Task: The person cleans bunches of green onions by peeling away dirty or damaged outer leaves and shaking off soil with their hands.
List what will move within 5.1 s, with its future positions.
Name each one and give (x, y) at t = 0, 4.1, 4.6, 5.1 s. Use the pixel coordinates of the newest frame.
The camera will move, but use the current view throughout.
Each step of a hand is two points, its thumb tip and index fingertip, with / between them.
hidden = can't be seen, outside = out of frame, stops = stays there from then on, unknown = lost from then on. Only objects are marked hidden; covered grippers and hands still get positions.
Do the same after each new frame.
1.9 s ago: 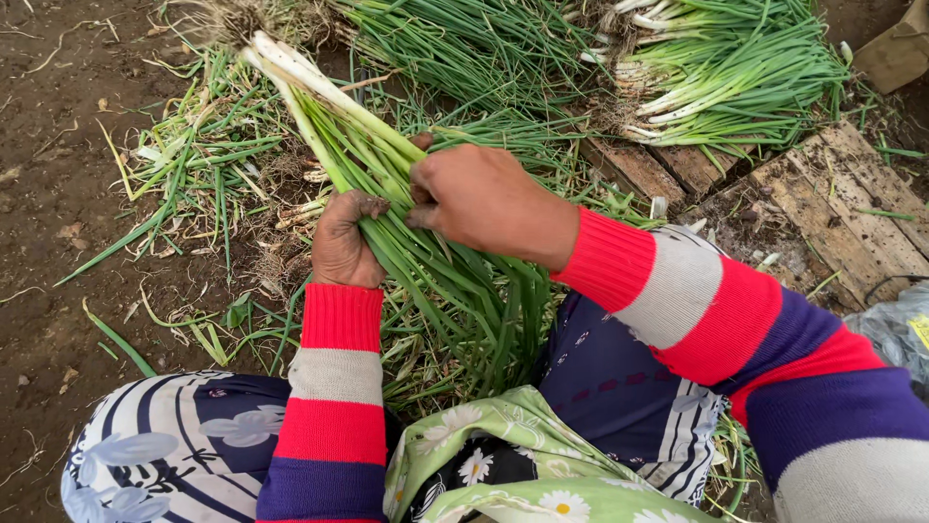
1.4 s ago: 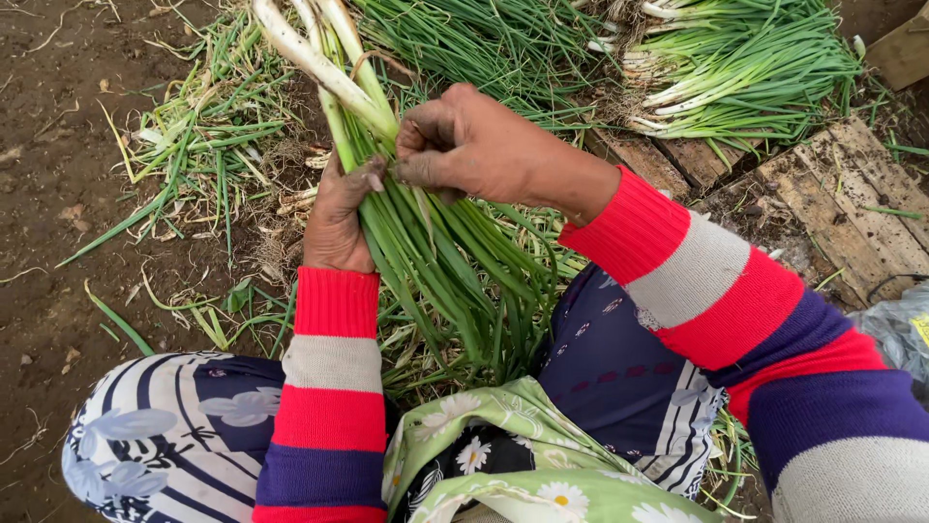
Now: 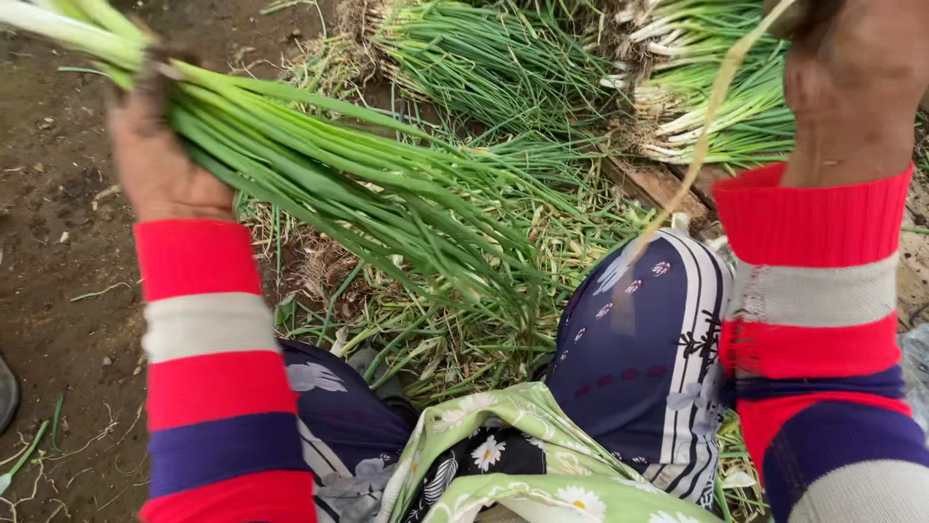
bunch of green onions with long white stalks: (254, 131) (262, 6) (259, 10) outside
left hand: (158, 61)/(140, 43) outside outside outside
right hand: outside (535, 189)/(550, 184) (536, 167)/(538, 182) (611, 140)/(601, 158)

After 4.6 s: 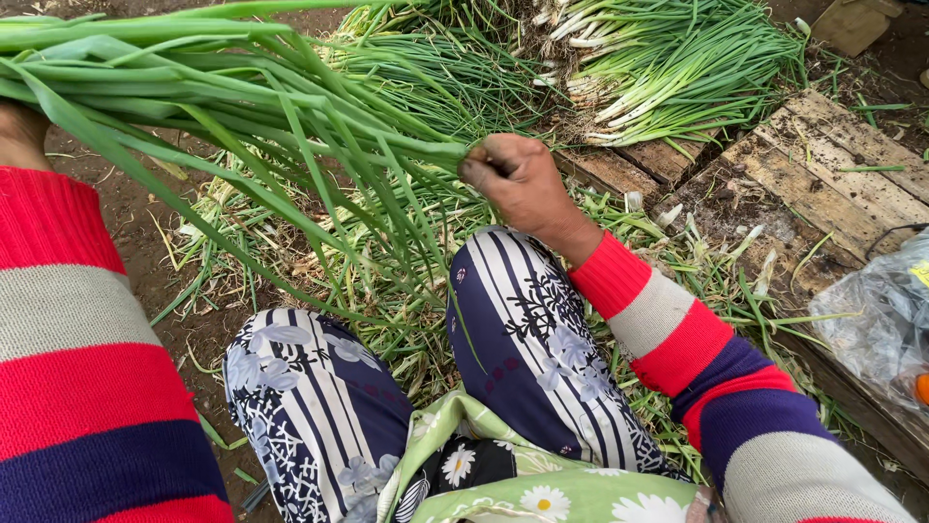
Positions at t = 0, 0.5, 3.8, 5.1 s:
bunch of green onions with long white stalks: (174, 73) (139, 59) outside (171, 96)
left hand: outside outside outside (59, 35)/outside
right hand: (464, 173)/(469, 187) (522, 136)/(517, 154) (355, 161)/(367, 154) (437, 100)/(442, 72)

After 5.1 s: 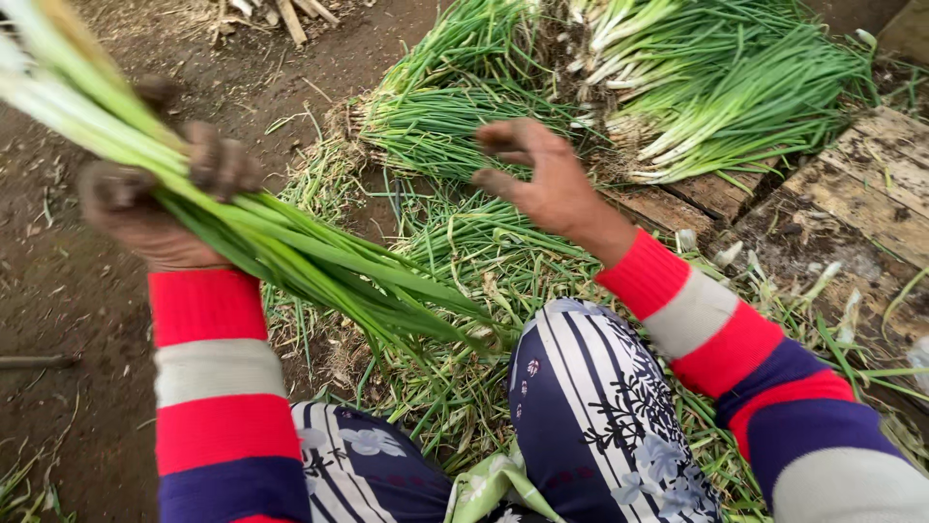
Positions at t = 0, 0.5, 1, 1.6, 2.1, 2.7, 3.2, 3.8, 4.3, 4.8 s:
bunch of green onions with long white stalks: (232, 218) (463, 218) (513, 245) (546, 263) (524, 280) (535, 291) (519, 303) (540, 255) (631, 88) hidden
left hand: (141, 185)/(164, 102) (461, 185)/(460, 142) (517, 209)/(516, 197) (557, 256)/(549, 227) (536, 263)/(537, 254) (552, 272)/(558, 254) (542, 276)/(542, 272) (549, 221)/(535, 210) (499, 183)/(480, 155) (421, 317)/(409, 308)
right hand: (472, 188)/(476, 151) (454, 297)/(452, 259) (529, 251)/(537, 239) (579, 194)/(565, 207) (647, 171)/(633, 182) (576, 236)/(569, 242) (617, 211)/(612, 213) (558, 281)/(551, 248) (652, 136)/(621, 95) unknown

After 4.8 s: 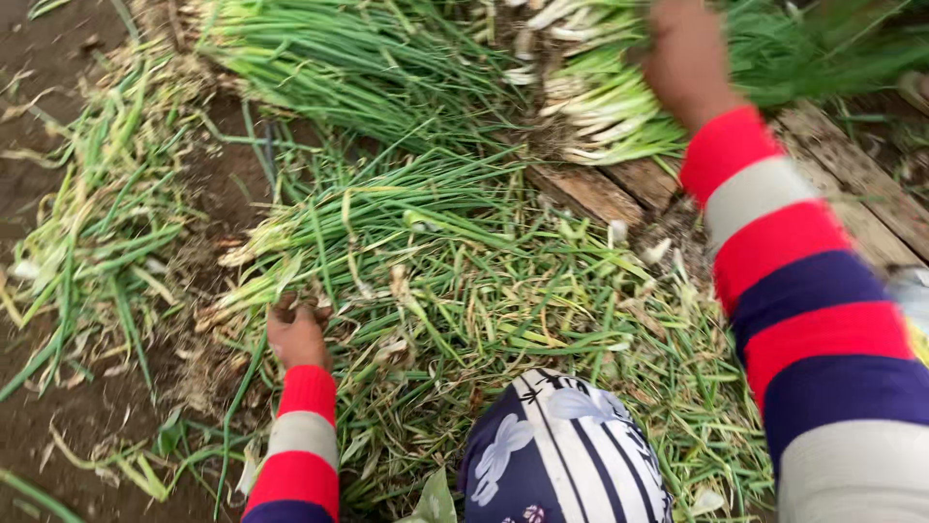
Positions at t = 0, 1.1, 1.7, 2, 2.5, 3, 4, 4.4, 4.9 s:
bunch of green onions with muddy roots: (319, 240) (321, 252) (334, 379) (311, 411) (287, 451) (313, 417) (238, 450) (216, 431) (237, 438)
left hand: (312, 308)/(295, 295) (248, 296)/(285, 287) (169, 320)/(260, 222) (208, 288)/(266, 252) (86, 400)/(247, 292) (109, 334)/(259, 282) (40, 366)/(132, 292) outside (28, 381)/(57, 330)

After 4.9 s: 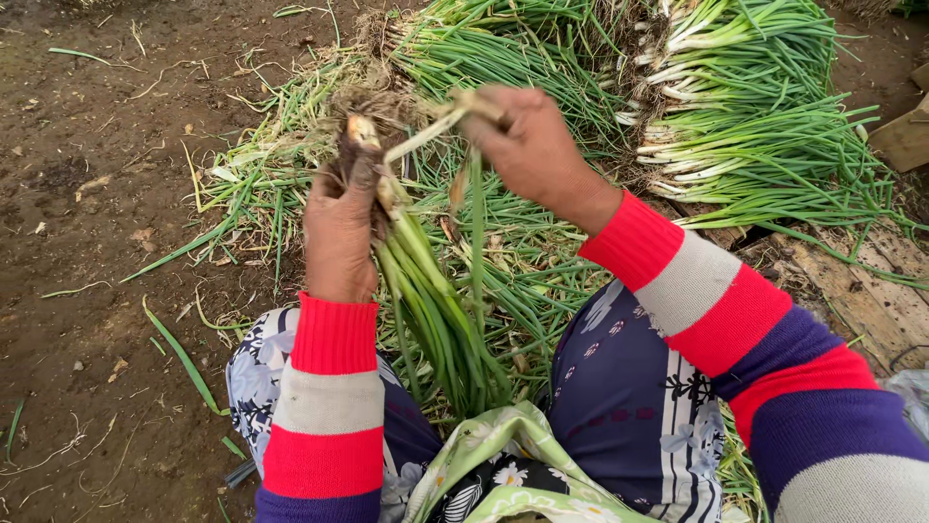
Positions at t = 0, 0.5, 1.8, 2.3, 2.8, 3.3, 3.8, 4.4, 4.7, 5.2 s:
bunch of green onions with muddy roots: (421, 276) (440, 281) (435, 298) (430, 284) (449, 293) (442, 292) (436, 298) (427, 306) (416, 299) (417, 300)
left hand: (373, 165)/(363, 159) (465, 207)/(446, 182) (440, 201)/(409, 202) (367, 195)/(364, 204) (372, 203)/(391, 211) (384, 207)/(403, 212) (439, 240)/(409, 217) (416, 243)/(419, 228) (408, 242)/(415, 233) (445, 256)/(449, 228)
right hand: (458, 135)/(448, 142) (499, 76)/(506, 84) (434, 120)/(434, 164) (465, 151)/(466, 156) (399, 288)/(423, 249) (395, 224)/(408, 243) (392, 199)/(420, 236) (401, 223)/(423, 256) (402, 208)/(424, 227) (388, 195)/(410, 220)

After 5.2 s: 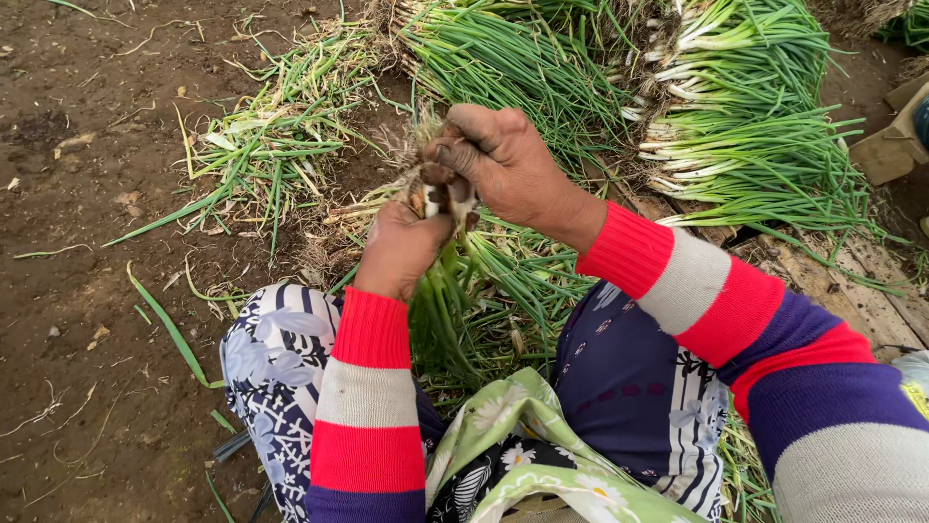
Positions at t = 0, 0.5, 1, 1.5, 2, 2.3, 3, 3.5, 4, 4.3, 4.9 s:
bunch of green onions with muddy roots: (438, 269) (464, 312) (439, 263) (434, 263) (457, 262) (464, 267) (460, 299) (461, 304) (445, 322) (434, 264) (441, 256)
left hand: (465, 228)/(468, 202) (457, 310)/(473, 302) (421, 194)/(415, 180) (433, 169)/(373, 185) (406, 212)/(401, 233) (439, 204)/(414, 190) (440, 250)/(435, 243) (472, 247)/(459, 216) (440, 237)/(440, 229) (390, 207)/(366, 202) (390, 164)/(382, 182)
right hand: (427, 154)/(444, 183) (484, 252)/(498, 271) (619, 103)/(652, 116) (431, 222)/(422, 197) (449, 214)/(450, 227) (445, 215)/(448, 185) (426, 243)/(421, 210) (422, 240)/(434, 244) (492, 90)/(510, 103) (452, 198)/(426, 160) (442, 225)/(442, 221)

